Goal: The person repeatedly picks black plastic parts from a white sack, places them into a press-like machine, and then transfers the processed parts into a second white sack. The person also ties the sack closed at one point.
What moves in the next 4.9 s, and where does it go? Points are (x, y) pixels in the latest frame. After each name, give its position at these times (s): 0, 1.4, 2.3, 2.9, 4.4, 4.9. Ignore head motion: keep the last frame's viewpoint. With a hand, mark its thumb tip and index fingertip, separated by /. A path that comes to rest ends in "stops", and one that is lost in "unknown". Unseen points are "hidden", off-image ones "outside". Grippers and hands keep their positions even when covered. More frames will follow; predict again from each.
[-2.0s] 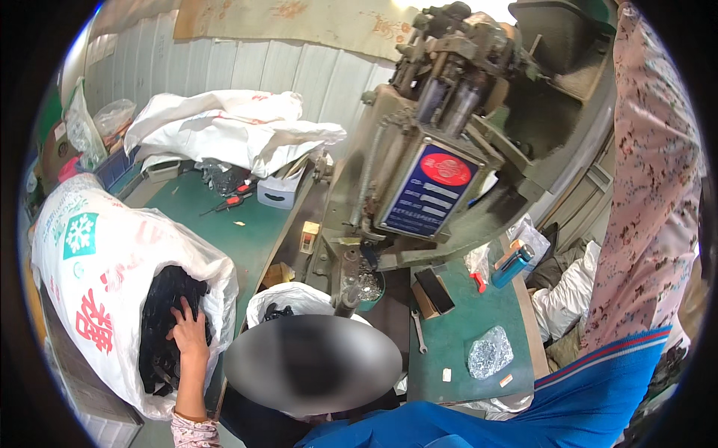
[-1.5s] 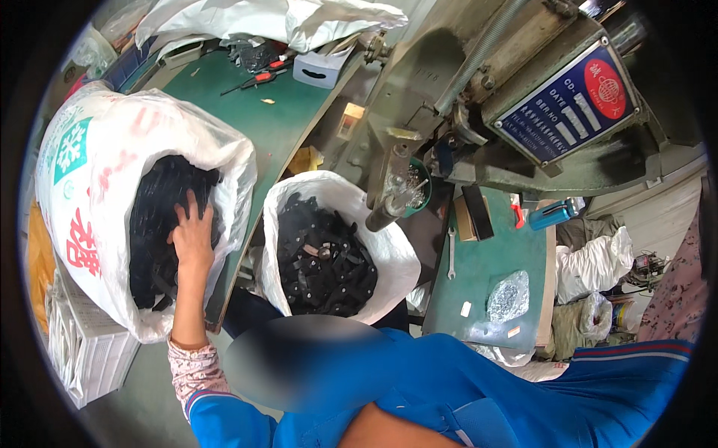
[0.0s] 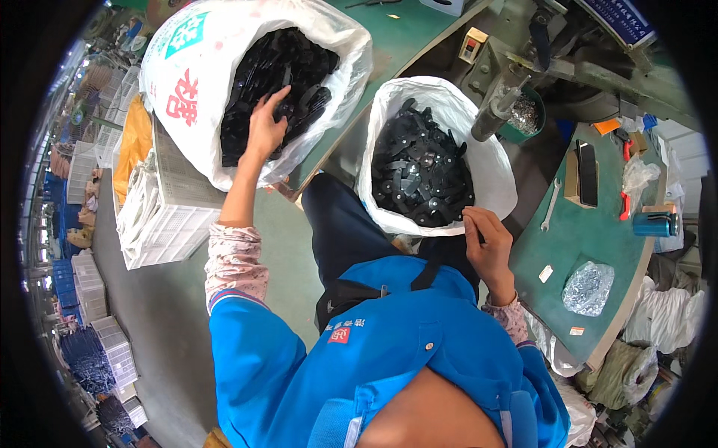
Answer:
handful of black plastic parts: (273, 110) (441, 193) (444, 184) (421, 161) (424, 168) (427, 163)
black plastic hinged arm: (479, 233) (489, 163) (479, 162) (522, 71) hidden hidden
black plastic hinged arm: hidden hidden hidden hidden (480, 139) (457, 160)
left hand: (283, 118)/(288, 87) (441, 216)/(459, 172) (445, 199)/(461, 155) (430, 173)/(429, 133) (436, 172)/(447, 151) (414, 137)/(433, 141)
right hand: (468, 219)/(468, 212) (486, 164)/(478, 159) (488, 169)/(481, 161) (543, 61)/(531, 68) (482, 131)/(483, 119) (445, 172)/(443, 149)

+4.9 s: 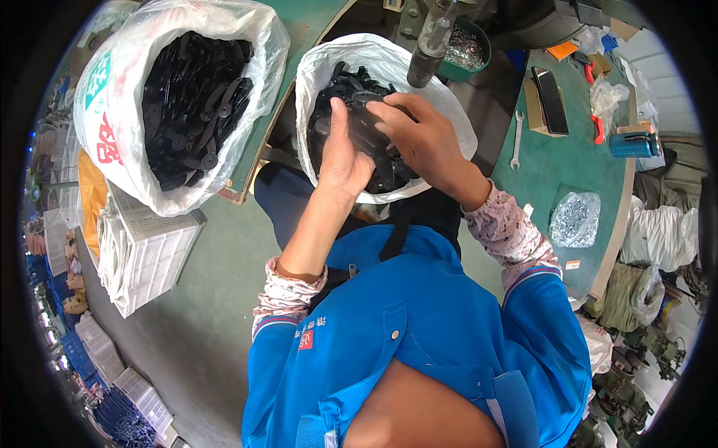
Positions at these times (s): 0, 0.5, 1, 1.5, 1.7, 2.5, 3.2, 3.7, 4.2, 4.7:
handful of black plastic parts: (365, 125) (348, 114) (341, 113) (344, 118) (360, 115) (365, 122) (377, 118) (403, 20) (393, 28) (363, 73)
black plastic hinged arm: (395, 114) (409, 142) (414, 147) (435, 110) (463, 36) hidden hidden hidden hidden hidden
black plastic hinged arm: hidden hidden hidden hidden hidden (402, 103) (435, 106) (466, 22) (449, 26) (449, 32)
left hand: (343, 102)/(367, 101) (351, 97)/(352, 87) (334, 92)/(345, 89) (336, 101)/(359, 87) (361, 113)/(364, 90) (398, 132)/(392, 106) (412, 130)/(393, 102) outside (424, 21)/(423, 18) (381, 76)/(381, 57)
right hand: (385, 130)/(376, 107) (404, 143)/(405, 135) (426, 164)/(418, 145) (449, 124)/(446, 97) (482, 43)/(475, 24) (412, 120)/(414, 102) (426, 119)/(426, 95) outside (442, 24)/(445, 21) (457, 35)/(456, 37)

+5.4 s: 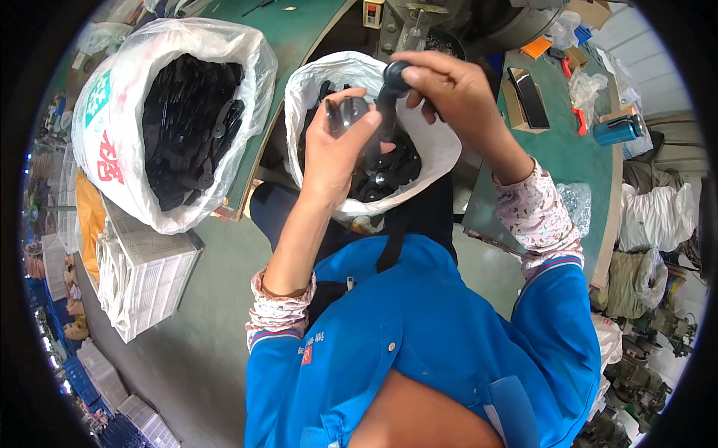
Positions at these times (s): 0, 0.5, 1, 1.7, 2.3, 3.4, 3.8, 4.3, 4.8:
handful of black plastic parts: (350, 118) (360, 138) (358, 133) (349, 129) hidden hidden hidden hidden hidden
black plastic hinged arm: (395, 81) (416, 33) (420, 28) hidden hidden hidden hidden hidden hidden
black plastic hinged arm: hidden hidden hidden (402, 98) (419, 14) hidden hidden hidden hidden
black plastic arm piece: hidden hidden hidden hidden (388, 155) (373, 162) (408, 161) (400, 167) (406, 169)
left hand: (376, 116)/(365, 96) (364, 120)/(365, 114) (360, 126)/(347, 102) (363, 113)/(355, 105) (389, 134)/(389, 118) (349, 130)/(365, 109) (229, 139)/(208, 106) (236, 141)/(234, 101) (226, 137)/(234, 105)
right hand: (409, 71)/(394, 60) (428, 32)/(423, 23) (441, 34)/(432, 39) (418, 104)/(406, 82) (431, 5)/(423, 8) (374, 186)/(360, 150) (404, 175)/(394, 162) (398, 182)/(386, 169) (406, 185)/(393, 174)

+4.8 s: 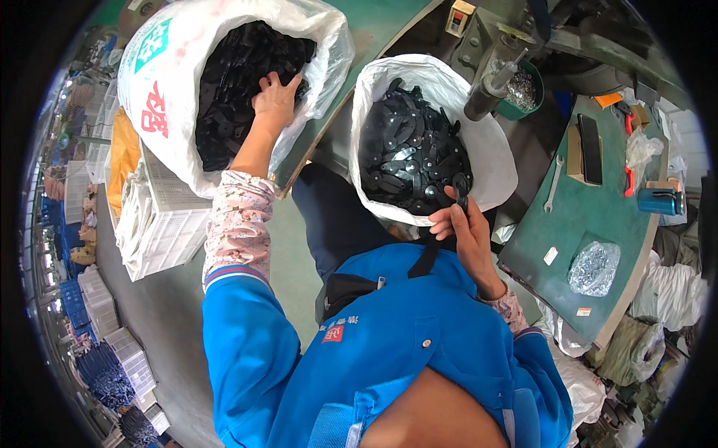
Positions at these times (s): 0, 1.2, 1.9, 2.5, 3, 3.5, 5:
black plastic arm piece: (460, 190) (439, 202) (424, 208) hidden hidden hidden (513, 67)
handful of black plastic parts: hidden (270, 108) (255, 113) (250, 133) (247, 136) (249, 142) (414, 128)
left hand: (284, 109)/(298, 79) (279, 106)/(279, 83) (262, 98)/(247, 83) (239, 123)/(241, 118) (230, 135)/(235, 128) (232, 144)/(242, 129) (407, 117)/(411, 100)
right hand: (457, 207)/(446, 191) (447, 214)/(437, 209) (430, 209)/(423, 205) (302, 117)/(310, 105) (294, 118)/(298, 112) (294, 105)/(300, 96) (533, 85)/(524, 77)

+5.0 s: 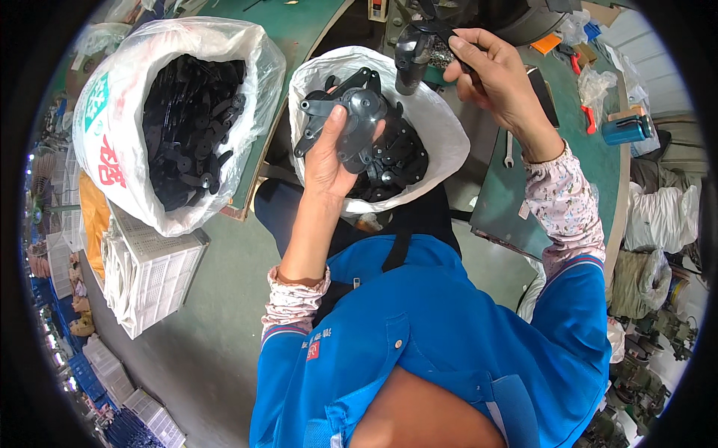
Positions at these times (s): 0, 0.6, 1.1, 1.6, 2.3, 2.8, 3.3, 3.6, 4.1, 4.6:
handful of black plastic parts: (350, 118) (349, 125) (363, 131) (384, 146) (365, 135) (349, 130) (358, 134) (356, 133) (362, 136) (355, 135)
black plastic hinged arm: hidden hidden (414, 75) (431, 84) (432, 36) (426, 24) hidden hidden hidden hidden
black plastic hinged arm: hidden hidden hidden hidden hidden hidden (395, 118) (403, 109) (429, 19) (425, 30)
left hand: (339, 108)/(342, 92) (342, 117)/(343, 98) (374, 124)/(374, 107) (394, 134)/(398, 115) (341, 114)/(358, 105) (327, 114)/(336, 104) (350, 112)/(353, 106) (351, 111)/(360, 105) (341, 117)/(357, 107) (333, 117)/(350, 109)
right hand: (455, 43)/(448, 39) (397, 108)/(408, 88) (418, 81)/(405, 67) (438, 72)/(428, 60) (451, 34)/(444, 34) (447, 38)/(446, 33) (400, 113)/(393, 114) (421, 105)/(409, 89) outside/(427, 3) (453, 41)/(444, 34)

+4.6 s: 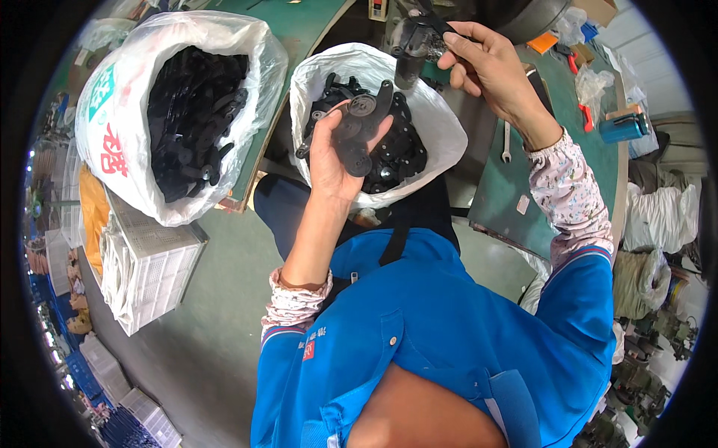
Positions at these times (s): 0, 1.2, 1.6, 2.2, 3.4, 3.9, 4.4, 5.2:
handful of black plastic parts: (355, 129) (380, 143) (371, 140) (359, 134) hidden hidden hidden hidden
black plastic hinged arm: hidden (407, 100) (438, 22) (423, 21) hidden hidden hidden hidden
black plastic hinged arm: hidden hidden hidden hidden (436, 50) (425, 21) outside hidden
black plastic arm piece: hidden hidden hidden hidden (385, 144) (379, 148) (381, 143) (363, 191)
left hand: (334, 110)/(351, 103) (386, 112)/(388, 104) (365, 115)/(381, 105) (355, 114)/(349, 99) (375, 110)/(391, 99) (365, 116)/(396, 111) (345, 111)/(408, 138) (222, 165)/(209, 127)
right hand: (450, 38)/(442, 31) (423, 96)/(404, 80) (458, 23)/(445, 7) (452, 37)/(443, 32) (450, 49)/(435, 33) (450, 24)/(438, 22) (457, 33)/(445, 21) (387, 172)/(382, 169)

